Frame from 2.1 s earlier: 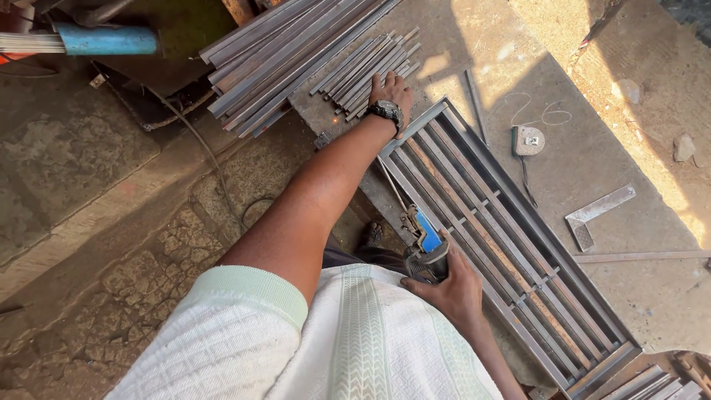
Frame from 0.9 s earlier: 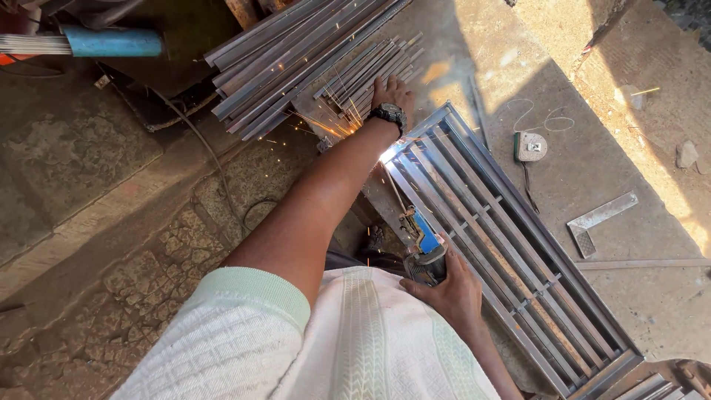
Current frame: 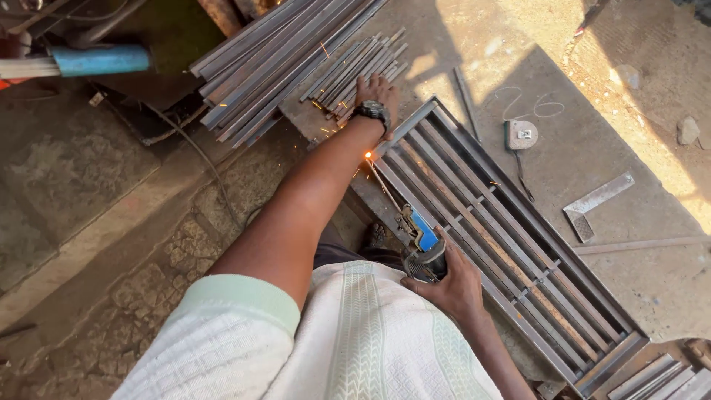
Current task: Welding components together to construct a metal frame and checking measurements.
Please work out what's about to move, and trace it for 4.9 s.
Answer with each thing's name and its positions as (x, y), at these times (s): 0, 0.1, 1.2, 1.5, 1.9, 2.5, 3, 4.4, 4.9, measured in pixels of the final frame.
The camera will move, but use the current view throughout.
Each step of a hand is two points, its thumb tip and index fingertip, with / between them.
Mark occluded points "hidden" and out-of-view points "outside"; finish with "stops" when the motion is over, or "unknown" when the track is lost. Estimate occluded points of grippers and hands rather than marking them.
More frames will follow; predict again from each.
blue and black welding electrode holder: (423, 244) (432, 248) outside outside outside outside outside stops
tape measure: (521, 134) (521, 134) (521, 134) (521, 134) (521, 134) (521, 134) (521, 134) (536, 305) (505, 295)
left hand: (387, 137)/(390, 91) (383, 140)/(381, 93) (484, 220)/(497, 211) (565, 315)/(592, 304) (616, 350)/(616, 345) (628, 384)/(628, 374) (643, 314)/(639, 291) (454, 139)/(444, 137) (466, 163)/(464, 169)
right hand: (404, 284)/(441, 229) (412, 287)/(450, 234) outside outside outside outside outside outside unknown

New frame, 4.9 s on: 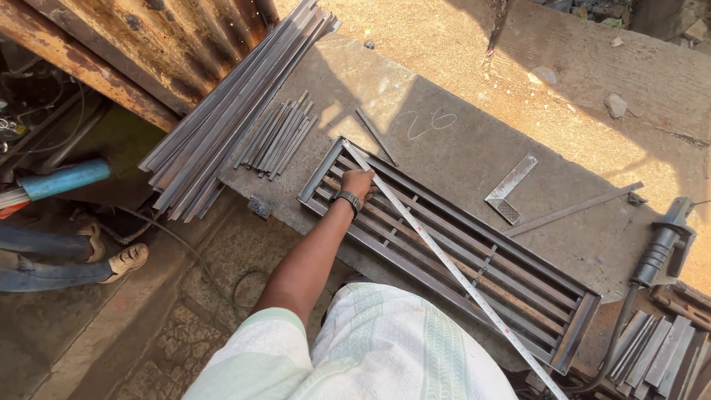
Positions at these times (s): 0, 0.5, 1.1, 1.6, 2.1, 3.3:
tape measure: (467, 286) outside (566, 389) (572, 394) (639, 385) (581, 302)
left hand: (374, 170)/(376, 175) (364, 170)/(365, 171) (342, 156)/(342, 159) (345, 164)/(344, 167) (341, 202)/(345, 205) (288, 196)/(288, 199)

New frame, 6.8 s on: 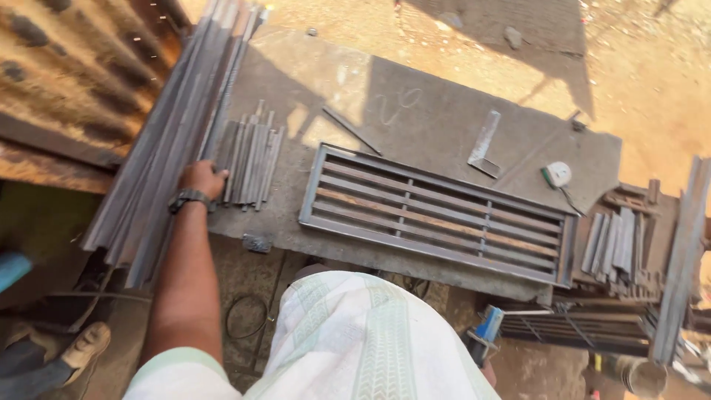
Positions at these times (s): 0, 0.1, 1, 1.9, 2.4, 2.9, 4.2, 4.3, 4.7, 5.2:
blue and black welding electrode holder: hidden (484, 340) (495, 343) (553, 347) (610, 288) (627, 282) (624, 277) (626, 278) (624, 276) (620, 272)
short square steel rod: hidden hidden (424, 183) (458, 195) (504, 206) (517, 207) stops
left hand: (227, 172)/(213, 168) (230, 168)/(217, 164) (418, 204)/(409, 203) (461, 211)/(454, 202) (509, 221)/(499, 215) (521, 219)/(508, 208) (524, 213)/(517, 192) stops

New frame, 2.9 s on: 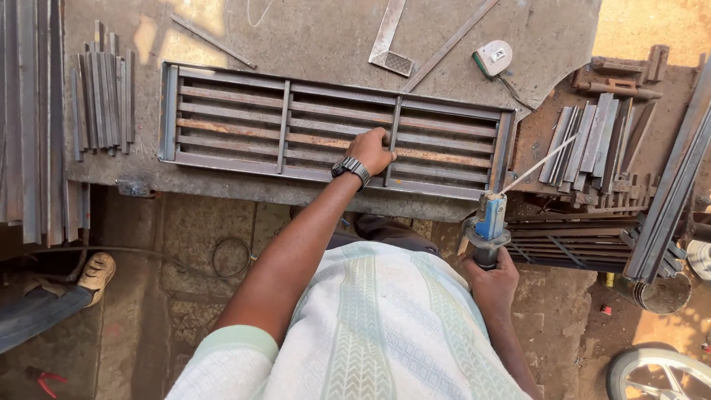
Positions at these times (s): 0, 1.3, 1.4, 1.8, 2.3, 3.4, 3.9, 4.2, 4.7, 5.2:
blue and black welding electrode holder: (488, 232) (488, 225) (487, 227) (487, 224) (485, 220) (468, 192) (463, 191) (463, 190) (457, 189) (454, 186)
left hand: (395, 157)/(384, 143) (397, 150)/(395, 122) (397, 149)/(395, 121) (398, 150)/(393, 121) (397, 153)/(394, 123) (395, 156)/(393, 127) stops
right hand: (466, 255)/(476, 250) (468, 249)/(480, 244) (468, 249)/(479, 242) (468, 248)/(480, 240) (470, 248)/(488, 236) (438, 226)/(461, 203) (437, 224)/(461, 201) (437, 223)/(462, 197) (434, 222)/(456, 197) (431, 220)/(453, 191)

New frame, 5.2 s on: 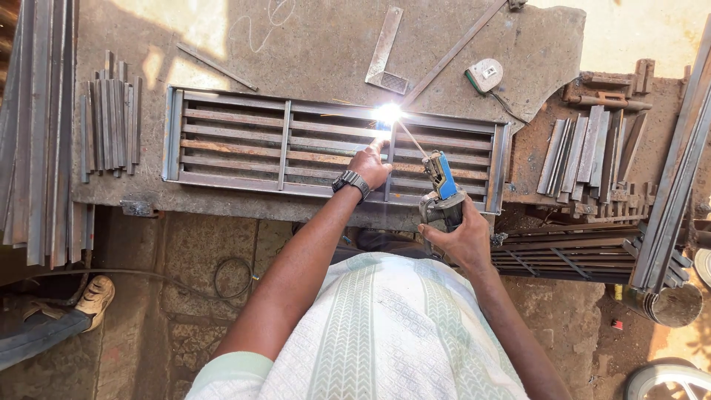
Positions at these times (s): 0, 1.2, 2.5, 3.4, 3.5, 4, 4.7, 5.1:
blue and black welding electrode holder: (444, 194) (441, 196) (442, 193) (442, 192) (442, 191) (485, 202) (488, 229) (483, 223)
right hand: (422, 228)/(444, 199) (420, 230)/(443, 199) (419, 227)/(441, 201) (421, 225)/(443, 200) (422, 225)/(442, 201) (460, 238)/(496, 208) (493, 266)/(496, 234) (487, 259)/(495, 227)

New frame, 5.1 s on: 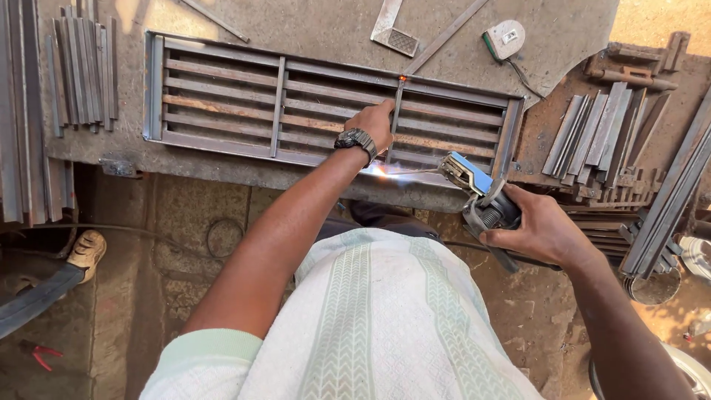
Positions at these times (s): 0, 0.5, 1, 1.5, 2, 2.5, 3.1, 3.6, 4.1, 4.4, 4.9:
blue and black welding electrode holder: (484, 200) (488, 195) (492, 191) (496, 190) (501, 195) (502, 195) (374, 226) (316, 250) (306, 249) (299, 245) (287, 236)
short square steel rod: (394, 122) (397, 122) (398, 121) (397, 122) (397, 122) (386, 130) (346, 126) stops
short square steel rod: (278, 107) (278, 107) (278, 107) (278, 107) (278, 107) (278, 107) (248, 126) (252, 121) stops
left hand: (384, 132)/(392, 108) (385, 132)/(394, 108) (386, 133)/(393, 108) (387, 131)/(393, 108) (386, 131)/(392, 107) (377, 143)/(364, 120) (238, 131)/(226, 116) stops
right hand: (484, 237)/(496, 205) (494, 232)/(503, 203) (496, 227)/(503, 207) (501, 220)/(505, 200) (507, 217)/(506, 203) (506, 202)/(500, 196) (363, 241)/(378, 226) (299, 266)/(325, 242) (289, 268)/(315, 240) (279, 263)/(312, 235) (262, 252)/(298, 223)

